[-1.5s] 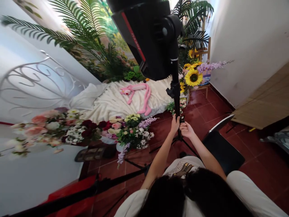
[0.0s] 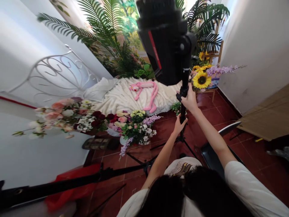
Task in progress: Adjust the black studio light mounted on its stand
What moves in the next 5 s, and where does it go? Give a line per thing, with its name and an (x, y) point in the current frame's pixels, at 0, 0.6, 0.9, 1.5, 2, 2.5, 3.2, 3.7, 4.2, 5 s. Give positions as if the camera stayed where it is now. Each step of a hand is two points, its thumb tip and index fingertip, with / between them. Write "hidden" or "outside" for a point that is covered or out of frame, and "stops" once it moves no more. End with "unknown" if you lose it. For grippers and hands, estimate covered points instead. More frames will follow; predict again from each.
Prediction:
black studio light with red stripe on stand: (163, 43) (171, 89) (171, 89) (169, 89) (169, 89) (148, 124) stops
left hand: (186, 119)/(183, 114) (184, 122)/(183, 116) (185, 121)/(183, 117) (185, 120)/(184, 116) (186, 120)/(184, 115) (173, 124)/(173, 121) (103, 191)/(109, 184) (91, 183)/(88, 178) (91, 181)/(93, 174) (91, 181)/(94, 174)
right hand: (178, 93)/(181, 86) (179, 115)/(181, 109) (185, 122)/(185, 116) (186, 125)/(188, 122) (187, 122)/(190, 121) (175, 130)/(177, 130) (109, 176)/(115, 170) (91, 167)/(102, 168) (93, 168)/(96, 163) (48, 194)/(24, 189)

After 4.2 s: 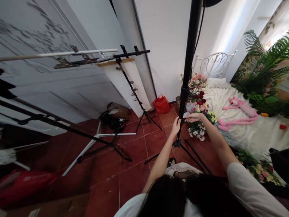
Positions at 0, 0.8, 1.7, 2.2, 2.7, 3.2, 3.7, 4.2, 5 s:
black studio light with red stripe on stand: (281, 163) (281, 163) (281, 163) (281, 163) (281, 163) (281, 163) (281, 163) (281, 163) outside
black lamp with round reflector on stand: (211, 2) (210, 4) (201, 37) (202, 36) (204, 36) (198, 37) hidden hidden hidden
left hand: (180, 119)/(182, 117) (180, 119)/(181, 117) (182, 123)/(180, 118) (182, 123)/(180, 118) (183, 123)/(180, 118) (185, 133)/(182, 131) (242, 166)/(242, 164) (260, 188)/(261, 186) (261, 189)/(262, 188)
right hand: (185, 116)/(187, 116) (184, 109)/(183, 99) (179, 117)/(180, 110) (186, 118)/(187, 117) (183, 115)/(185, 115) (197, 130)/(196, 131) (234, 183)/(233, 181) (254, 204)/(250, 199) (265, 202)/(267, 210)

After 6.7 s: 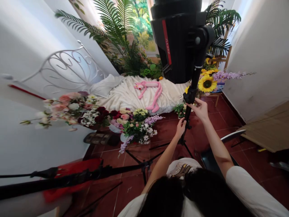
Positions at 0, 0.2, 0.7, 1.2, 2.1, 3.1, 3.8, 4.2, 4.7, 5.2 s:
left hand: (186, 121)/(185, 118) (186, 121)/(185, 118) (187, 120)/(187, 118) (188, 120)/(187, 119) (187, 120)/(187, 118) (108, 173)/(116, 164) (95, 178)/(91, 175) (99, 174)/(93, 173) stops
right hand: (187, 105)/(187, 99) (187, 105)/(187, 100) (187, 105)/(187, 101) (191, 117)/(193, 117) (189, 129)/(193, 130) (118, 159)/(120, 156) (97, 161)/(101, 163) (102, 162)/(104, 161) (105, 164)/(98, 162) (104, 163)/(102, 163)

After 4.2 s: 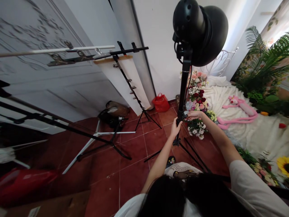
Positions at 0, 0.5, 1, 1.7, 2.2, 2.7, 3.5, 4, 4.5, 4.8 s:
black lamp with round reflector on stand: (200, 32) (200, 32) (201, 31) (216, 11) hidden hidden hidden hidden hidden hidden
left hand: (182, 122)/(180, 118) (182, 121)/(180, 117) (182, 122)/(180, 118) (179, 121)/(179, 117) (179, 120)/(180, 118) (179, 120)/(180, 118) (180, 120)/(180, 117) (179, 125)/(178, 122) (217, 151)/(217, 150) (263, 185)/(265, 184)
right hand: (185, 118)/(186, 119) (184, 120)/(185, 116) (185, 120)/(185, 119) (180, 108)/(181, 108) (187, 106)/(184, 104) (187, 118)/(183, 115) (182, 116)/(186, 117) (188, 123)/(188, 127) (225, 164)/(223, 170) (254, 196)/(249, 194)

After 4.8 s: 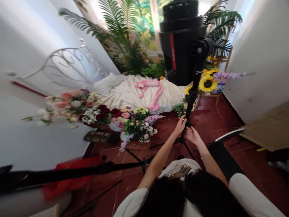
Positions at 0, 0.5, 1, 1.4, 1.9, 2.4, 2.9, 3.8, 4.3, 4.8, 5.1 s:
black studio light with red stripe on stand: (183, 45) (180, 46) (181, 46) (180, 45) (180, 90) (182, 83) (181, 86) (185, 84) (171, 105) stops
left hand: (185, 119)/(186, 116) (187, 118)/(189, 117) (187, 117)/(188, 117) (187, 118)/(188, 117) (190, 122)/(188, 117) (190, 122)/(188, 117) (190, 121)/(188, 116) (190, 120)/(189, 117) (167, 126)/(167, 124) (108, 171)/(116, 166) (97, 181)/(101, 175)
right hand: (189, 126)/(188, 128) (191, 125)/(191, 125) (189, 127)/(192, 124) (189, 98)/(193, 87) (187, 115)/(188, 108) (187, 115)/(189, 108) (187, 116)/(189, 109) (191, 127)/(195, 129) (171, 129)/(173, 129) (117, 157)/(118, 155) (108, 162)/(110, 162)

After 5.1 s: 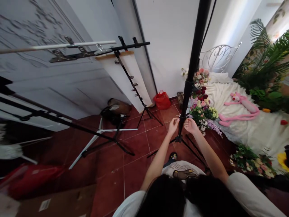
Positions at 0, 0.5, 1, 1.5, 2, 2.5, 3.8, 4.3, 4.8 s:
black lamp with round reflector on stand: hidden hidden hidden hidden outside (208, 28) (209, 25) (204, 35) (204, 35)
left hand: (179, 120)/(180, 119) (183, 115)/(184, 113) (183, 115)/(183, 113) (183, 115)/(183, 113) (183, 117)/(182, 113) (183, 119)/(182, 114) (184, 118)/(183, 114) (186, 130)/(184, 129) (228, 150)/(228, 148)
right hand: (188, 118)/(188, 120) (187, 112)/(188, 115) (188, 116)/(188, 115) (186, 118)/(185, 106) (183, 94)/(186, 90) (180, 112)/(182, 108) unknown

